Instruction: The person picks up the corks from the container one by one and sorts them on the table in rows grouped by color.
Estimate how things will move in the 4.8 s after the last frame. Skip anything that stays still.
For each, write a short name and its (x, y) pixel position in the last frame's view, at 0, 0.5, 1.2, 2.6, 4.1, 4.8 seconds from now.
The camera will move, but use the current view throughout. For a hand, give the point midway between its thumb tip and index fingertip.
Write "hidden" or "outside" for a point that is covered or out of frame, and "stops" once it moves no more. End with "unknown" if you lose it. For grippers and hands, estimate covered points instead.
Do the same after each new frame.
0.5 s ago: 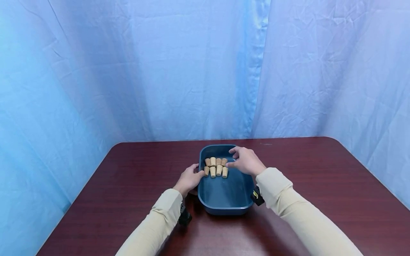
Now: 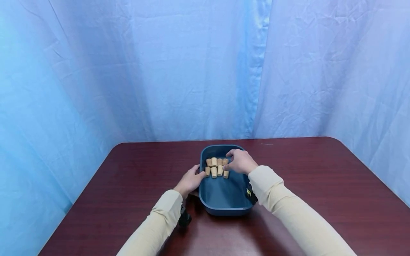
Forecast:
light tan cork: (226, 174) (226, 174) (226, 172) (239, 153) (258, 165) (258, 166)
right hand: (228, 162) (226, 165) (229, 174) (241, 154) (261, 165) (260, 166)

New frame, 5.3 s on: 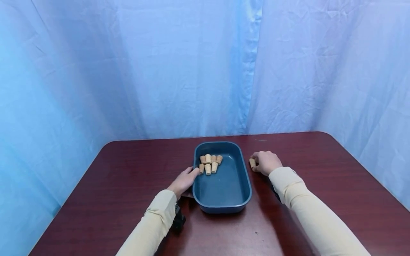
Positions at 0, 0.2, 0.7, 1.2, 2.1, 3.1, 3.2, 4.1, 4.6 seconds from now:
right hand: (255, 163) (254, 164) (254, 164) (254, 163) (252, 150) (222, 148) (221, 150) (217, 164) (217, 170)

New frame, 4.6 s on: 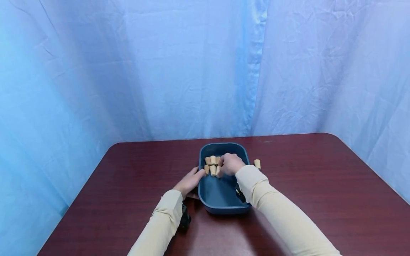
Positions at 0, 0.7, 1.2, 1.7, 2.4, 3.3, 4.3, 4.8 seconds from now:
light tan cork: (218, 171) (219, 169) (221, 161) (235, 151) (255, 151) (269, 161) stops
right hand: (221, 171) (221, 170) (223, 162) (238, 153) (257, 153) (272, 162) stops

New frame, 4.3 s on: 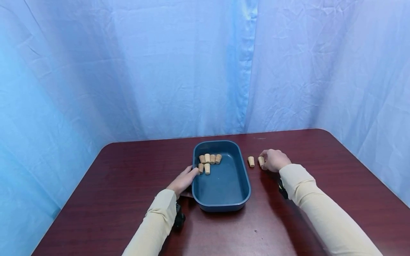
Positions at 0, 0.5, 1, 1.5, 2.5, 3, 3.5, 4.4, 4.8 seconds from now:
right hand: (264, 162) (264, 162) (264, 162) (263, 161) (263, 153) (253, 148) (241, 148) (219, 152) (212, 155)

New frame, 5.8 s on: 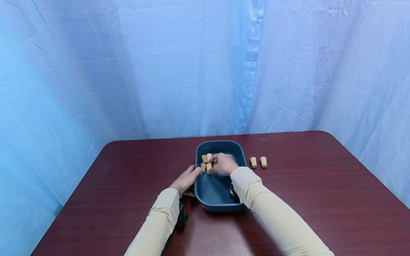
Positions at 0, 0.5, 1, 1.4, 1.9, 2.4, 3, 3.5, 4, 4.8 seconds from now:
light tan cork: (209, 169) (209, 168) (210, 167) (210, 162) (216, 150) (228, 144) (242, 147) (257, 150) (268, 155) (275, 161)
right hand: (211, 167) (212, 169) (212, 168) (213, 162) (218, 152) (230, 146) (244, 148) (258, 151) (269, 155) (277, 162)

